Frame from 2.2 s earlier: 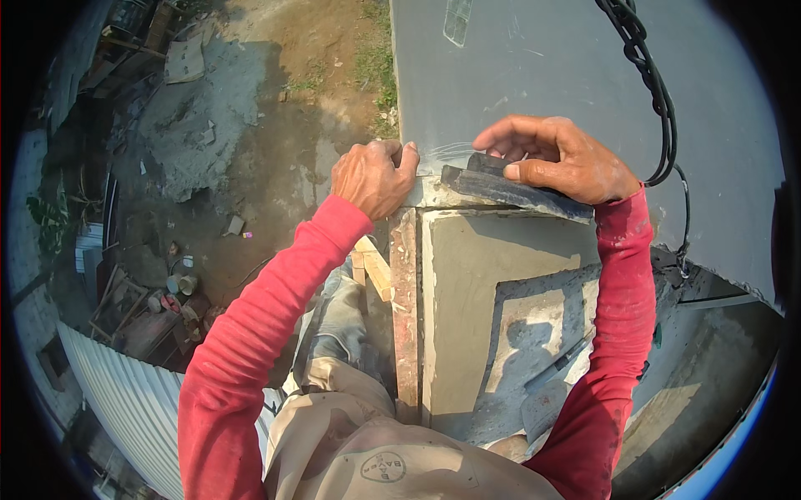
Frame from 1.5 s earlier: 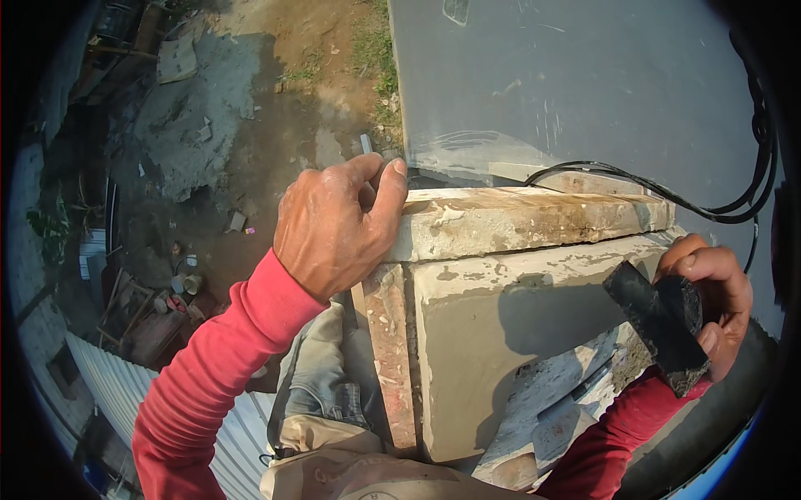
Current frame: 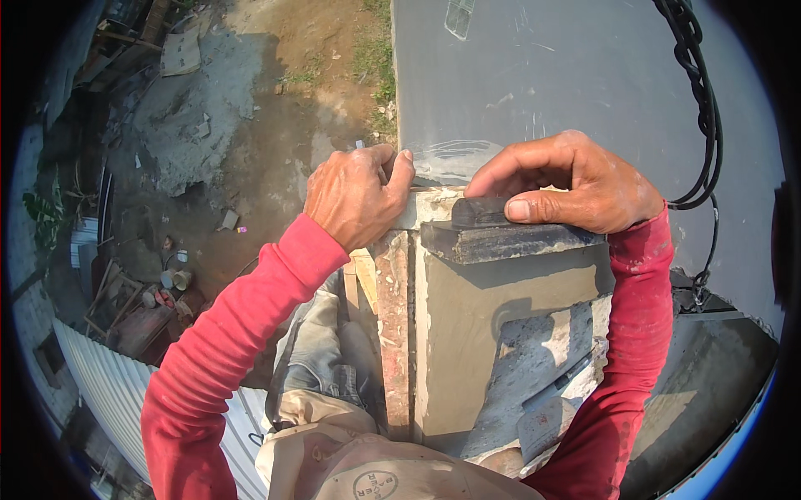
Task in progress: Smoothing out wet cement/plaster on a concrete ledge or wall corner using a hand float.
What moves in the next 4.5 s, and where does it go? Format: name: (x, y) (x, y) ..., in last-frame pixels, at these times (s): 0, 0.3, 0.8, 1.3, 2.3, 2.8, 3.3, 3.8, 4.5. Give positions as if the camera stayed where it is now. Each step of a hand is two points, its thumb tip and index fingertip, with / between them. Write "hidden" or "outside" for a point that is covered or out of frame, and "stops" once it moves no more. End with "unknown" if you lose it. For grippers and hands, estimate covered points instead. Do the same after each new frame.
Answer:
black rectangular hand float: (507, 234) (580, 231) (604, 231) (520, 262) (524, 314) (480, 345) (563, 303) (552, 284) (497, 227)
right hand: (512, 224)/(487, 200) (565, 219)/(543, 200) (601, 220)/(587, 188) (538, 286)/(532, 236) (524, 333)/(533, 290) (496, 365)/(496, 327) (565, 318)/(589, 277) (548, 285)/(577, 244) (477, 212)/(452, 183)

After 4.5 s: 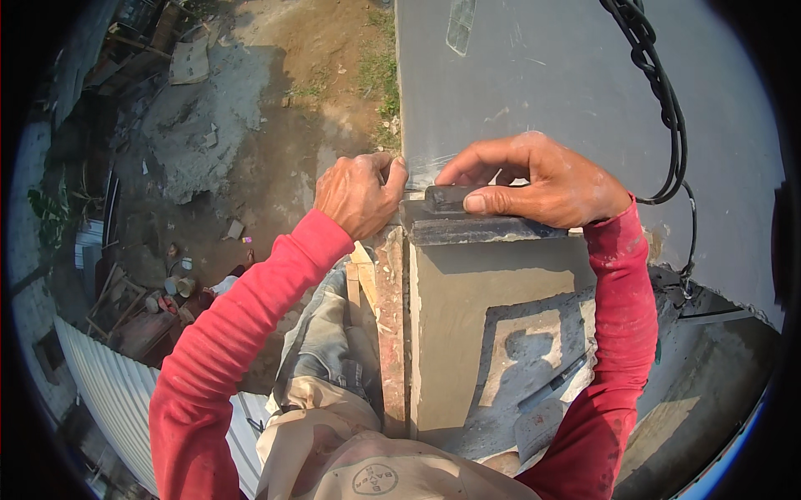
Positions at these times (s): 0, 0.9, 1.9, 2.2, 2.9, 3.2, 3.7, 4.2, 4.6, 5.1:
black rectangular hand float: (482, 219) (582, 227) (598, 243) (548, 283) (472, 263) (461, 252) (427, 310) (429, 333) (431, 326) (444, 413)
left hand: (399, 160)/(384, 174) (395, 166)/(379, 183) (397, 160)/(380, 175) (396, 158)/(384, 168) (403, 157)/(390, 163) (408, 156)/(394, 164) (407, 150)/(396, 156) (404, 144)/(395, 149) (407, 142)/(394, 142) (406, 141)/(390, 144)
right hand: (464, 205)/(445, 184) (583, 218)/(566, 203) (606, 265)/(611, 226) (555, 303)/(558, 264) (482, 283)/(490, 237) (460, 289)/(467, 248) (446, 324)/(438, 289) (441, 352)/(443, 324) (435, 336)/(446, 309) (443, 418)/(452, 403)

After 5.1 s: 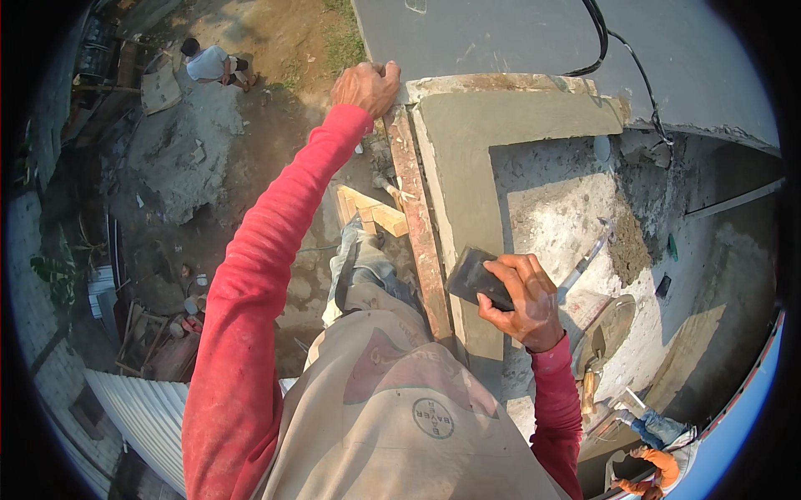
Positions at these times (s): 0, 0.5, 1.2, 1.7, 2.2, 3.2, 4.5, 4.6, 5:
black rectangular hand float: (483, 280) (449, 226) (433, 158) (459, 208) (483, 293) (477, 204) (474, 267) (473, 285) (478, 318)
left hand: (393, 63)/(380, 75) (385, 54)/(371, 62) (381, 50)/(368, 60) (385, 54)/(368, 60) (386, 54)/(370, 66) (389, 54)/(371, 68) (388, 49)/(367, 59) stops
right hand: (484, 290)/(488, 262) (456, 241)/(464, 211) (438, 169)/(451, 139) (465, 221)/(471, 191) (483, 303)/(488, 280) (472, 216)/(497, 192) (470, 288)/(493, 265) (470, 299)/(493, 277) (469, 310)/(492, 292)

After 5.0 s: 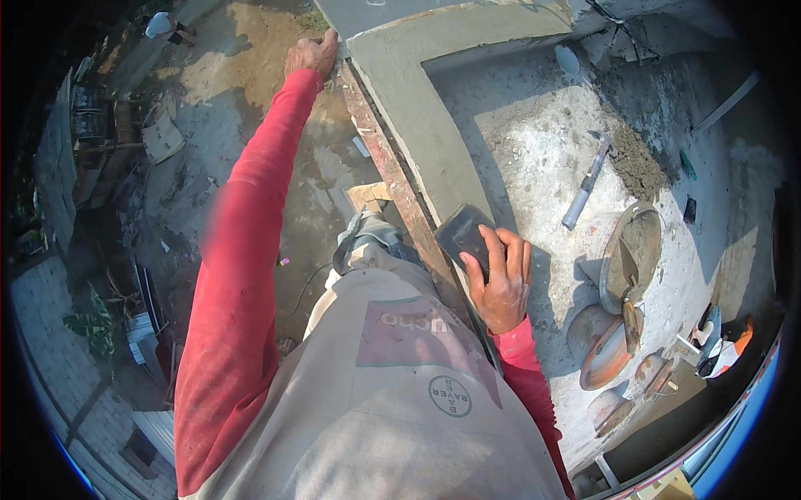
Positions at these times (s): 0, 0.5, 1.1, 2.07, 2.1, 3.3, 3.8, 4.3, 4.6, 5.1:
black rectangular hand float: (471, 244) (473, 207) (500, 236) (473, 211) (470, 202) (606, 253) (479, 214) (456, 167) (485, 265) (481, 279)
left hand: (333, 30)/(321, 44) (334, 33)/(323, 47) (334, 32)/(323, 45) (332, 32)/(320, 48) (332, 31)/(319, 48) (324, 29)/(309, 42) (335, 30)/(322, 44) (340, 31)/(330, 49) (345, 33)/(338, 52) (337, 31)/(326, 51)
right hand: (460, 238)/(478, 211) (467, 225)/(495, 206) (491, 228)/(515, 213) (471, 227)/(498, 202) (465, 220)/(492, 193) (637, 238)/(633, 228) (484, 230)/(480, 190) (467, 181)/(464, 139) (493, 280)/(488, 243) (483, 285)/(478, 246)

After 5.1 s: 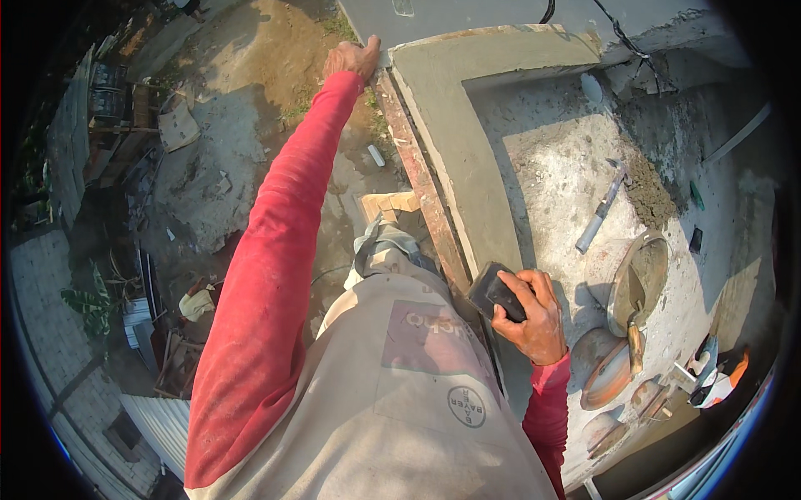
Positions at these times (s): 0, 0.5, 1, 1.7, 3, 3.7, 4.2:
black rectangular hand float: (499, 295) (499, 248) (482, 189) (487, 181) (657, 375) (591, 383) (606, 381)
left hand: (374, 39)/(360, 57) (378, 35)/(369, 66) (382, 37)/(375, 62) (376, 39)/(363, 55) (343, 162)/(351, 156) (376, 240)/(368, 242) (551, 310)/(560, 306)
right hand: (501, 301)/(500, 263) (505, 269)/(513, 232) (482, 209)/(499, 182) (487, 193)/(508, 164) (663, 389)/(668, 378) (601, 383)/(599, 378) (597, 393)/(605, 370)

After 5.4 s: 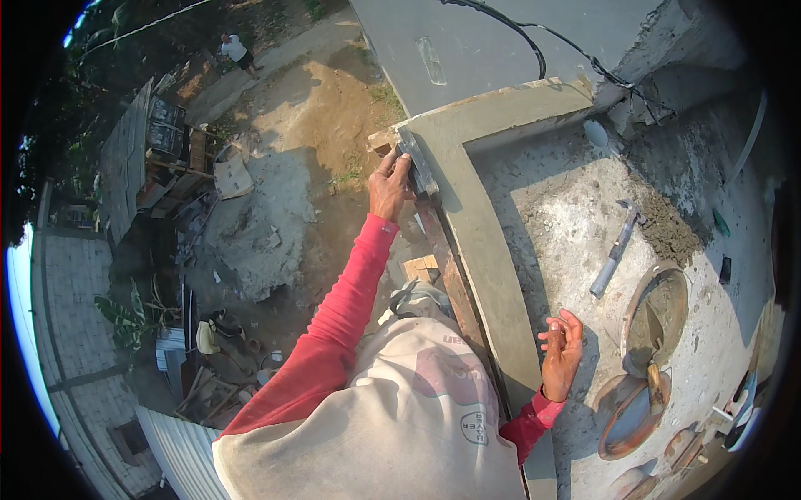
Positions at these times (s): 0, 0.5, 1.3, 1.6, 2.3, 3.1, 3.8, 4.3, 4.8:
black rectangular hand float: (417, 162) (412, 161) (456, 280) (429, 202) (460, 288) (453, 254) (469, 285) (435, 193) (457, 311)
left hand: (407, 157)/(402, 146) (402, 154)/(400, 146) (442, 264)/(435, 245) (418, 196)/(412, 184) (450, 278)/(444, 261) (441, 245)/(432, 228) (453, 272)/(447, 253) (423, 185)/(413, 175) (420, 297)/(446, 254)
right hand: (554, 323)/(560, 311) (571, 324)/(575, 312) (566, 324)/(569, 312) (569, 326)/(572, 314) (575, 331)/(577, 321) (574, 329)/(576, 318) (580, 327)/(581, 316) (579, 327)/(580, 316) (556, 304)/(547, 290)

